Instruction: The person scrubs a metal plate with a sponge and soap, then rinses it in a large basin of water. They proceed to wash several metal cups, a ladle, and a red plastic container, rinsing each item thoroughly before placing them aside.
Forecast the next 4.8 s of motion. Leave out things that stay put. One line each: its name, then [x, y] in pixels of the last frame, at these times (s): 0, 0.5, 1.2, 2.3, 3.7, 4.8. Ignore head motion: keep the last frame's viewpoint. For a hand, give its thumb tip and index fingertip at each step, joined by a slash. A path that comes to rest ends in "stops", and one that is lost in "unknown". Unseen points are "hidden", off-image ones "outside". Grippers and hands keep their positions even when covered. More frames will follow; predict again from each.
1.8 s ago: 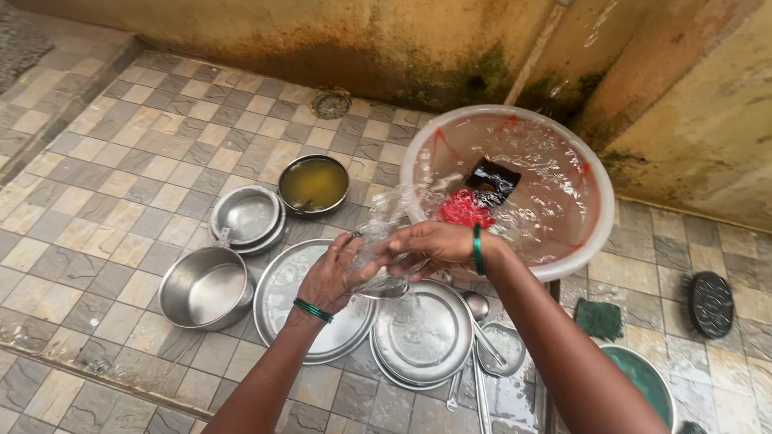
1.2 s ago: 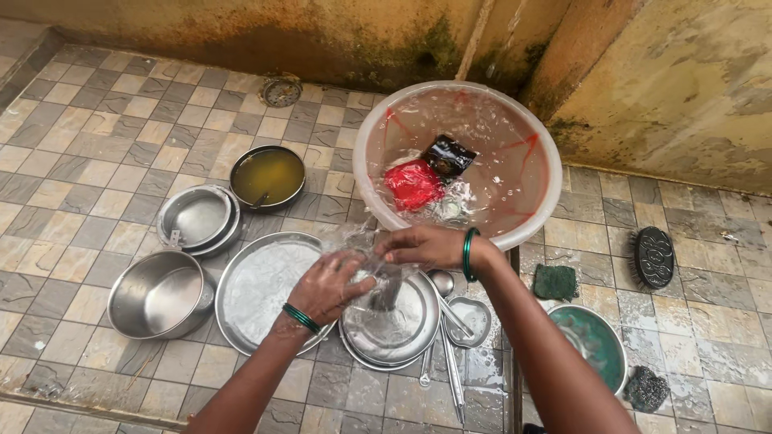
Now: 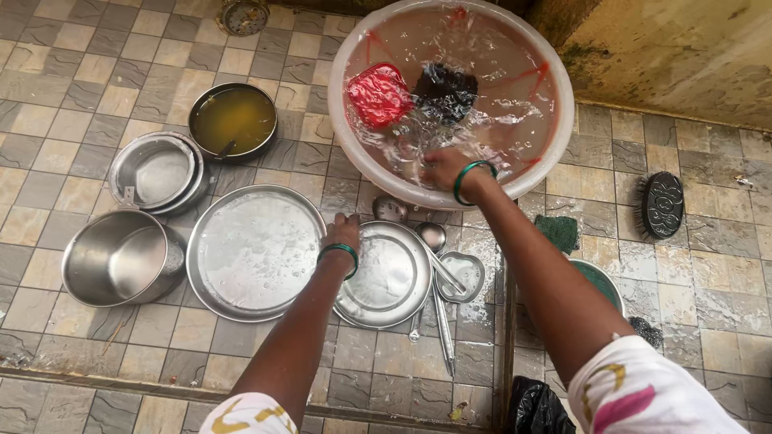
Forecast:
flat steel lid plate: [381, 271] [375, 275] [355, 295] [441, 128] [392, 141] [392, 141]
small heart-shaped steel dish: [460, 276] [460, 276] [460, 276] [460, 276] [351, 249] hidden
short steel serving spoon: [416, 323] [416, 323] [416, 323] [416, 323] [416, 323] [402, 253]
left hand: [353, 235]/[355, 220] [348, 264]/[345, 256] [337, 253]/[332, 216] [456, 256]/[458, 247] [343, 247]/[325, 243] [393, 228]/[390, 221]
right hand: [421, 171]/[425, 169] [455, 124]/[447, 137] [366, 195]/[352, 214] [426, 180]/[436, 178] [364, 288]/[356, 258] [443, 131]/[437, 143]

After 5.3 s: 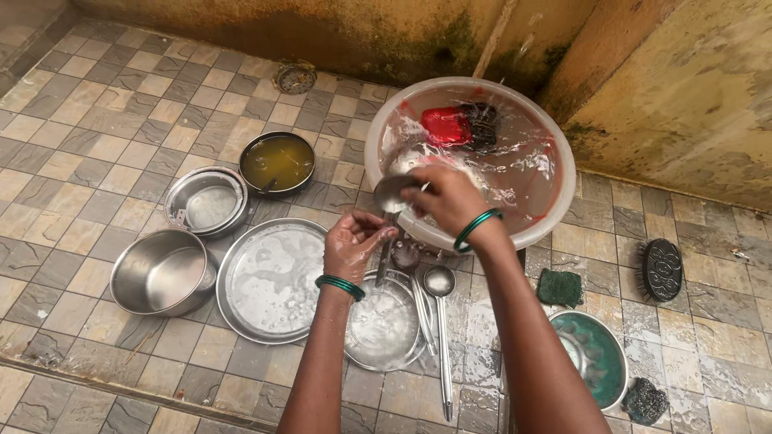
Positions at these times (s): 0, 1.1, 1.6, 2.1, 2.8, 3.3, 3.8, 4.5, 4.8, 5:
long steel ladle: [443, 338] [381, 272] [365, 217] [358, 206] [498, 126] [507, 129] stops
slotted steel skimmer: [416, 295] [416, 295] [416, 295] [416, 295] [417, 275] [383, 241] [374, 233] [465, 127] [463, 172] hidden
fluted steel plate: [380, 319] [380, 319] [380, 319] [380, 319] [380, 319] [380, 319] [380, 319] [380, 319] [377, 299] [381, 274]
left hand: [387, 230]/[376, 220] [393, 238]/[392, 221] [380, 221]/[378, 209] [362, 195]/[346, 187] [419, 258]/[408, 243] [372, 243]/[371, 236] [356, 229]/[366, 220] [364, 273]/[354, 253] [344, 273]/[347, 262] [355, 274]/[357, 269]
right hand: [411, 196]/[407, 195] [406, 192]/[400, 205] [428, 160]/[420, 172] [387, 176]/[378, 156] [479, 186]/[476, 186] [486, 166]/[480, 171] [461, 162]/[459, 169] [507, 128]/[503, 126] [462, 187]/[459, 190] [462, 167]/[457, 174]

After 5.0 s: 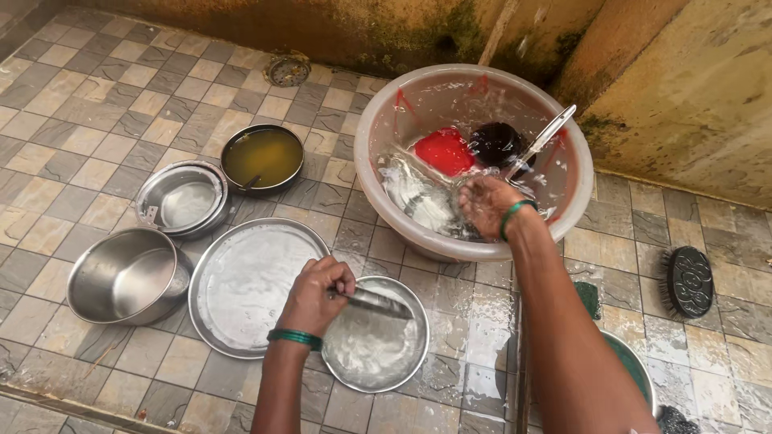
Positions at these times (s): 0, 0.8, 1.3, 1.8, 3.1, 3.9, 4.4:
fluted steel plate: [372, 301] [436, 160] [476, 133] stops
medium steel plate: [374, 338] [374, 338] [377, 333] [372, 316] [292, 252] [347, 96] [467, 175]
large steel plate: [259, 287] [259, 287] [259, 287] [259, 287] [259, 287] [259, 287] [274, 295]
left hand: [344, 297]/[346, 291] [351, 243]/[333, 228] [335, 351]/[322, 340] [314, 326]/[309, 322] [264, 265]/[260, 262] [174, 278]/[160, 286] [242, 343]/[224, 347]
right hand: [469, 175]/[464, 184] [464, 151]/[456, 131] [409, 275]/[407, 264] unknown

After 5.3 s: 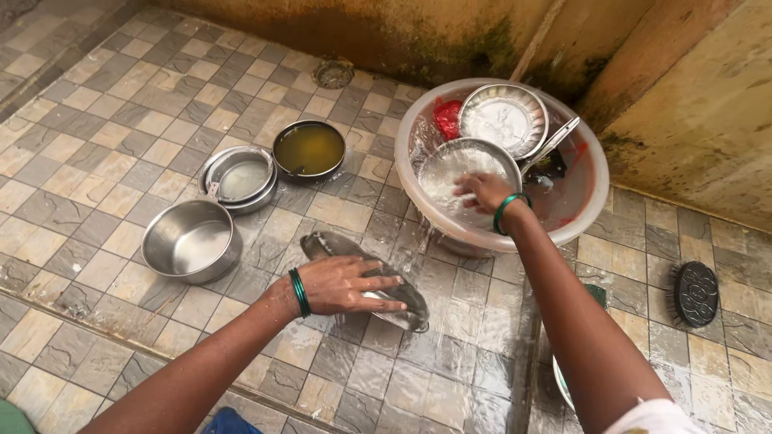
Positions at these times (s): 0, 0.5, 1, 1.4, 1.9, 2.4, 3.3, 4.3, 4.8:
medium steel plate: [468, 183] [468, 183] [468, 183] [484, 181] stops
large steel plate: [364, 281] [371, 291] [364, 239] [419, 69] [507, 145] [502, 148] [503, 183] [551, 127] [522, 104]
left hand: [374, 297]/[411, 307] [335, 233]/[332, 221] [365, 198]/[400, 168] [429, 50]/[488, 10] [447, 136]/[460, 102] [452, 166]/[432, 130] [443, 164]/[428, 161] [563, 93]/[575, 84] [522, 69]/[549, 62]
right hand: [464, 179]/[459, 183] [361, 233]/[347, 226] [478, 190]/[471, 206] [471, 186]/[492, 161] [492, 208]/[516, 179] [494, 145]/[508, 131] [491, 216]/[504, 235] [505, 212]/[510, 218] [552, 190]/[514, 199]

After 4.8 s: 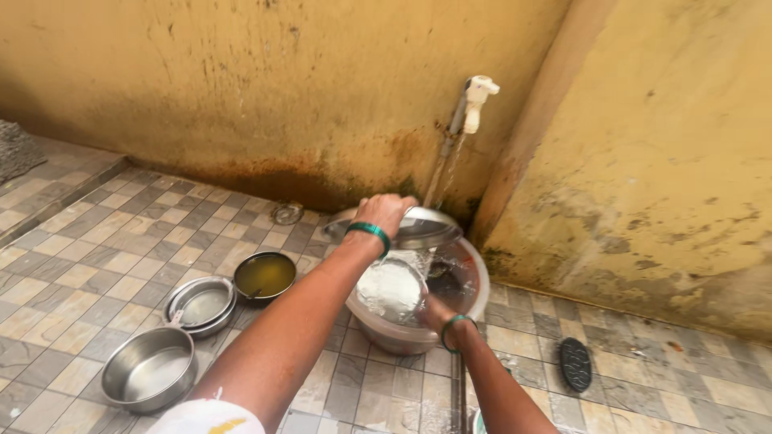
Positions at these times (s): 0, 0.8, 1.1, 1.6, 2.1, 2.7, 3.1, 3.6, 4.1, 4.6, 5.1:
large steel plate: [396, 227] [425, 188] [386, 132] [349, 134] [406, 217] [394, 332] [391, 338] [390, 328] [389, 330] [392, 331] [393, 335]
left hand: [396, 208]/[411, 204] [403, 211]/[410, 182] [336, 112]/[354, 108] [283, 122]/[309, 106] [353, 235]/[361, 213] [349, 349]/[327, 325] [340, 339]/[327, 327] [331, 327]/[330, 326] [329, 326]/[335, 323] [328, 330]/[331, 329] [326, 330]/[330, 327]
right hand: [438, 279]/[420, 290] [443, 156]/[443, 163] [411, 82]/[405, 98] [307, 145]/[323, 121] [441, 279]/[430, 258] [384, 356]/[386, 326] [371, 323]/[374, 302] [362, 308]/[376, 290] [344, 335]/[345, 304] [340, 346]/[336, 319] [369, 380]/[356, 353]

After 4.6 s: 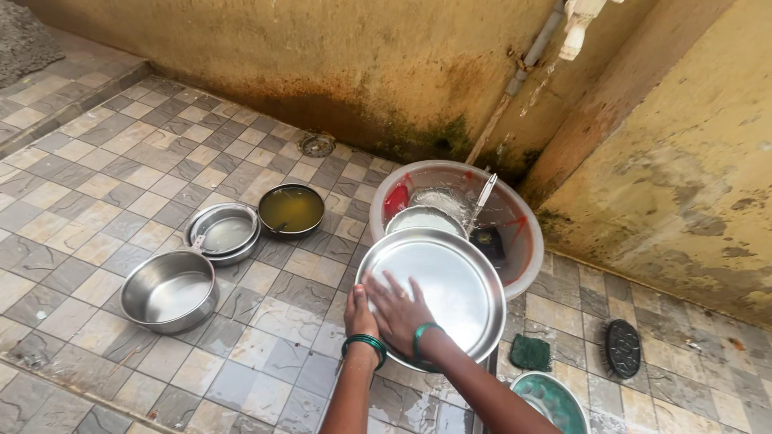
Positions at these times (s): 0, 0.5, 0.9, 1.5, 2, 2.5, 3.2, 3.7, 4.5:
left hand: [359, 286]/[360, 284] [357, 286]/[359, 282] [359, 286]/[363, 280] [361, 283]/[365, 283] [372, 298]/[366, 287] [371, 306]/[364, 294] [378, 295]/[371, 281] [379, 292]/[373, 283] [375, 306]/[360, 286]
right hand: [373, 308]/[370, 277] [401, 349]/[388, 316] [376, 292]/[385, 258] [419, 274]/[430, 246] [448, 394]/[421, 369] [446, 395]/[427, 375] [422, 391]/[407, 370] [418, 389]/[404, 363] [453, 382]/[440, 373]

